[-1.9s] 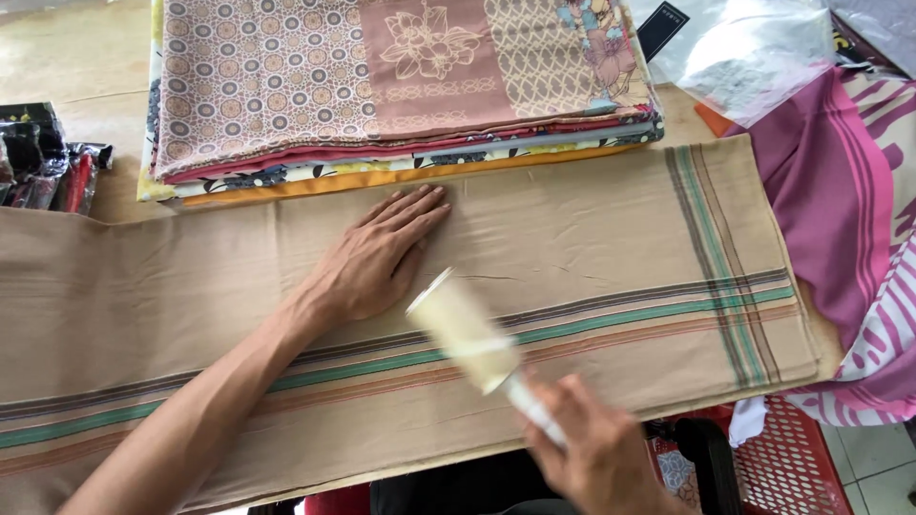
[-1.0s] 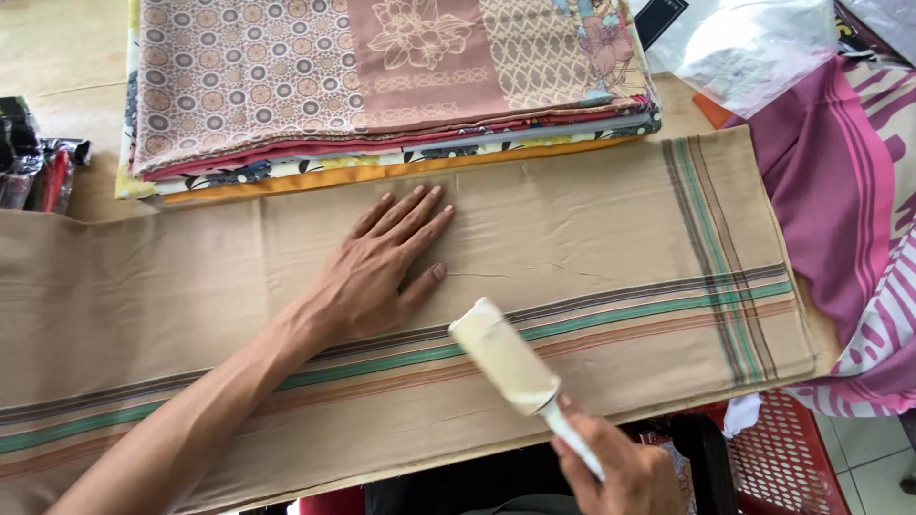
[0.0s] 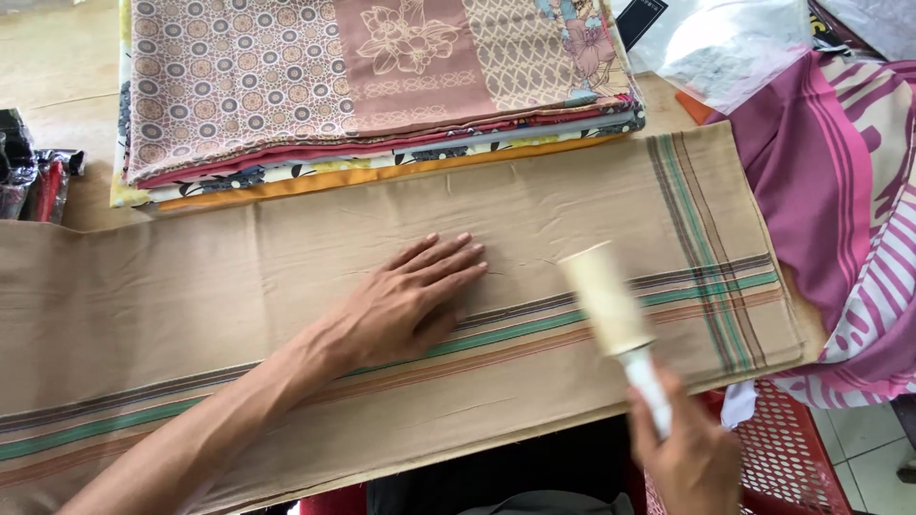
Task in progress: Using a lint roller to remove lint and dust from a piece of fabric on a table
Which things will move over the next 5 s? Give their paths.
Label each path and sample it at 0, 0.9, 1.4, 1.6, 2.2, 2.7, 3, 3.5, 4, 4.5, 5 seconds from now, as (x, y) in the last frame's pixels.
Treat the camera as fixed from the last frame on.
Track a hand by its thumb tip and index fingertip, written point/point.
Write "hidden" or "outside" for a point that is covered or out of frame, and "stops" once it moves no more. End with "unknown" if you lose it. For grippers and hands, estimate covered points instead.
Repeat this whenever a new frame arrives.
lint roller with white handle: (620, 328) (609, 349) (540, 417) (581, 383) (631, 369) (768, 328) (654, 365) (773, 327) (568, 367) (672, 292) (719, 259)
left hand: (466, 319)/(486, 260) (481, 356)/(504, 277) (468, 325)/(499, 274) (470, 330)/(501, 288) (495, 435)/(507, 290) (493, 439)/(506, 290) (495, 438)/(508, 289) (494, 437)/(508, 288) (490, 364)/(476, 245) (481, 330)/(477, 242) (433, 259)/(420, 189)
right hand: (633, 402)/(655, 368) (634, 425)/(647, 388) (601, 475)/(598, 457) (614, 449)/(622, 405) (646, 425)/(661, 424) (760, 394)/(784, 369) (669, 422)/(686, 419) (762, 390)/(792, 365) (608, 429)/(615, 382) (680, 372)/(707, 329) (715, 329)/(744, 292)

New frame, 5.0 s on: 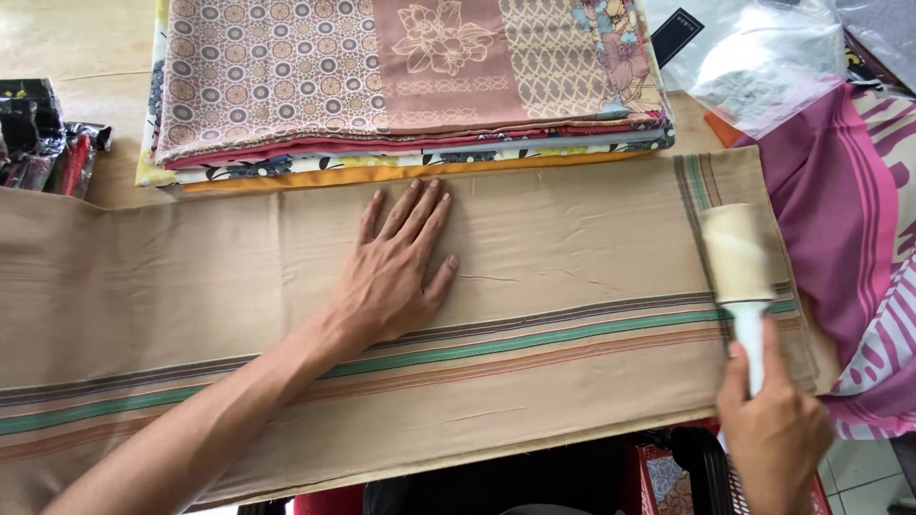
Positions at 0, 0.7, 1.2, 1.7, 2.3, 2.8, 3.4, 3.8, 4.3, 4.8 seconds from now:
lint roller with white handle: (741, 283) (643, 263) (546, 300) (758, 217) (641, 241) (563, 290) (742, 220) (535, 312) (701, 237) (672, 280)
left hand: (458, 262)/(450, 190) (457, 262)/(449, 193) (453, 257)/(450, 192) (444, 252)/(446, 185) (444, 252)/(446, 187) (441, 250)/(447, 186) (441, 251)/(445, 186) (439, 248)/(447, 187) (442, 249)/(448, 186) (479, 305)/(492, 230)
right hand: (732, 353)/(764, 318) (650, 341)/(673, 288) (589, 377)/(596, 323) (742, 277)/(768, 240) (659, 316)/(682, 263) (610, 368)/(622, 311) (730, 286)/(760, 247) (590, 382)/(590, 329) (696, 313)/(722, 268) (683, 361)/(703, 314)

